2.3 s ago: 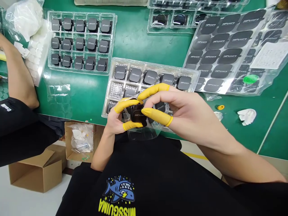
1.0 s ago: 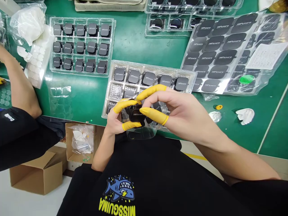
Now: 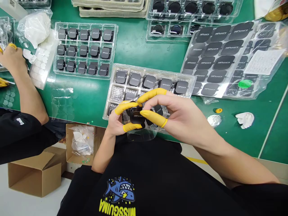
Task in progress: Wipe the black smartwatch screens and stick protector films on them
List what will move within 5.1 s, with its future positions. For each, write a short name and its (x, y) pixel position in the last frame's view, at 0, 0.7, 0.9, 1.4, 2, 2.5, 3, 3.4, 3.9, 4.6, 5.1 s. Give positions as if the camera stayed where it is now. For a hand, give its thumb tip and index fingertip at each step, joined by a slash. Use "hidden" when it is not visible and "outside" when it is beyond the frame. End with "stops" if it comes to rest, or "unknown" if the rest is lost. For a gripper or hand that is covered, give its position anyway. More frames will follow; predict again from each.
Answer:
black smartwatch: (136, 116) (136, 115) (136, 115) (136, 115) (136, 115) (136, 116) (136, 116) (136, 116) (137, 114) (137, 116) (127, 121)
clear sheet of black protector films: (144, 127) (143, 127) (143, 127) (143, 127) (143, 127) (143, 127) (143, 127) (142, 126) (144, 129) (139, 132) (130, 133)
black protector film with logo: (137, 116) (137, 116) (137, 116) (137, 116) (137, 116) (137, 116) (137, 116) (137, 116) (137, 114) (137, 116) (127, 121)
left hand: (139, 132)/(135, 105) (139, 132)/(135, 105) (139, 131)/(135, 105) (139, 131)/(135, 105) (139, 130)/(135, 105) (139, 131)/(135, 105) (139, 130)/(135, 105) (138, 130)/(134, 105) (139, 132)/(135, 106) (137, 131)/(135, 108) (128, 132)/(126, 110)
right hand: (141, 113)/(144, 116) (141, 112)/(144, 115) (141, 112)/(144, 115) (142, 111)/(144, 115) (142, 111)/(144, 114) (142, 111)/(144, 114) (142, 110)/(143, 114) (143, 110)/(141, 110) (133, 120)/(140, 111) (130, 122)/(138, 113) (128, 116)/(127, 117)

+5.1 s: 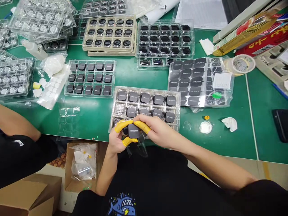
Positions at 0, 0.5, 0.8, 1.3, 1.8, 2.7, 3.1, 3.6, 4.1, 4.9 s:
black smartwatch: (134, 131) (128, 132) (129, 106) (120, 108) stops
black smartwatch: hidden (169, 130) (169, 130) (169, 130) (169, 130) (174, 132) (185, 129) (168, 125) (163, 125) (167, 126)
clear sheet of black protector films: (138, 143) (120, 138) (102, 147) (98, 151) (129, 153) (157, 138) (165, 132) (169, 124) (167, 126) (162, 114)
black protector film with logo: (134, 131) (129, 130) (129, 104) (120, 108) stops
left hand: (136, 142)/(132, 123) (122, 138)/(118, 127) (97, 147)/(93, 146) (89, 153)/(86, 153) (116, 149)/(115, 148) (147, 137)/(152, 138) (156, 127)/(157, 122) (176, 138)/(167, 113) (162, 120)/(154, 120) (168, 142)/(168, 115)
right hand: (135, 127)/(134, 128) (124, 128)/(131, 126) (126, 104)/(131, 104) (126, 103)/(128, 101) (180, 129)/(178, 127) (180, 134)/(174, 134) (188, 130)/(183, 133) (172, 126)/(164, 128) (172, 121)/(167, 120) (167, 121)/(164, 122)

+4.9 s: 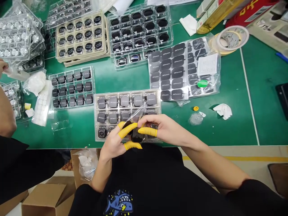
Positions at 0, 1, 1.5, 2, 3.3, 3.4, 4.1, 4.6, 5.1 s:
black smartwatch: (136, 135) (131, 134) (126, 132) (135, 132) (128, 131) (128, 133) (123, 132) stops
clear sheet of black protector films: (134, 121) (141, 122) (136, 120) (144, 119) (138, 124) (138, 125) (135, 134) (134, 135) (134, 127)
white wiping cloth: (223, 111) (223, 111) (218, 103) (139, 134) (127, 139) (126, 139) (136, 124) (126, 122) (125, 130)
small clear screen film: (137, 132) (196, 115) (196, 119) stops
left hand: (142, 149)/(137, 123) (133, 142)/(123, 123) (132, 139)/(120, 123) (141, 147)/(133, 123) (132, 143)/(130, 124) (132, 143)/(129, 124) (127, 145)/(121, 123) (129, 146)/(123, 124) (129, 147)/(122, 123)
right hand: (136, 130)/(136, 129) (203, 114)/(200, 114) (226, 106)/(225, 104) (151, 136)/(138, 136) (131, 140)/(127, 138) (130, 141)/(126, 140) (144, 126)/(133, 128) (131, 129)/(123, 128) (131, 135)/(123, 134)

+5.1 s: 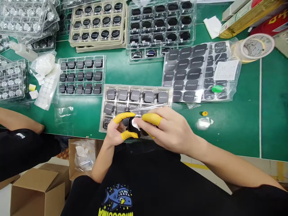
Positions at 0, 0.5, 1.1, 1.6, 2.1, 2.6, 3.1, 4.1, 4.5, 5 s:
clear sheet of black protector films: (145, 120) (146, 120) (147, 121) (146, 122) (148, 121) (145, 127) (145, 119) (143, 130) (144, 127) (142, 130)
white wiping cloth: (135, 122) (135, 127) (136, 128) (142, 125) (129, 131) (162, 113) (129, 131) (157, 135) (136, 140) (140, 126)
left hand: (138, 139)/(132, 116) (137, 138)/(133, 116) (138, 139)/(134, 117) (135, 139)/(130, 116) (136, 138)/(134, 119) (134, 136)/(128, 115) (136, 135)/(134, 117) (132, 140)/(127, 117) (133, 144)/(129, 119) (134, 140)/(129, 117)
right hand: (143, 127)/(135, 125) (143, 129)/(135, 128) (143, 133)/(134, 134) (154, 127)/(142, 127) (138, 136)/(130, 134) (168, 116)/(154, 112) (137, 134)/(131, 132) (166, 136)/(153, 138) (145, 143)/(136, 143) (150, 129)/(137, 127)

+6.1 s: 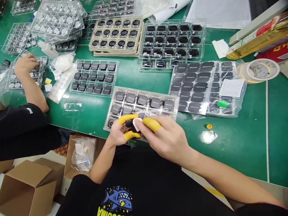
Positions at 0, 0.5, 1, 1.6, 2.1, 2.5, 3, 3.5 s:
black smartwatch: (135, 125) (133, 124) (141, 130) (142, 138) (141, 135) (143, 136) (147, 136) (151, 137)
clear sheet of black protector films: (148, 122) (146, 128) (154, 133) (153, 131) (153, 131) (155, 131) (160, 130) (160, 127)
white wiping cloth: (136, 124) (247, 128) (248, 139) stops
black protector film with logo: hidden hidden (134, 125) (144, 121) (144, 120) (145, 121) (151, 120) (152, 114)
left hand: (140, 138)/(137, 117) (135, 136)/(131, 115) (141, 145)/(142, 122) (142, 154)/(147, 131) (142, 149)/(145, 127) (145, 148)/(147, 128) (150, 147)/(152, 126) (153, 148)/(154, 128)
right hand: (145, 127)/(136, 122) (244, 132)/(245, 132) (246, 127)/(258, 112) (155, 124)/(153, 124) (155, 123)/(150, 123) (155, 122)/(149, 122) (156, 119)/(154, 118) (158, 108)/(159, 113)

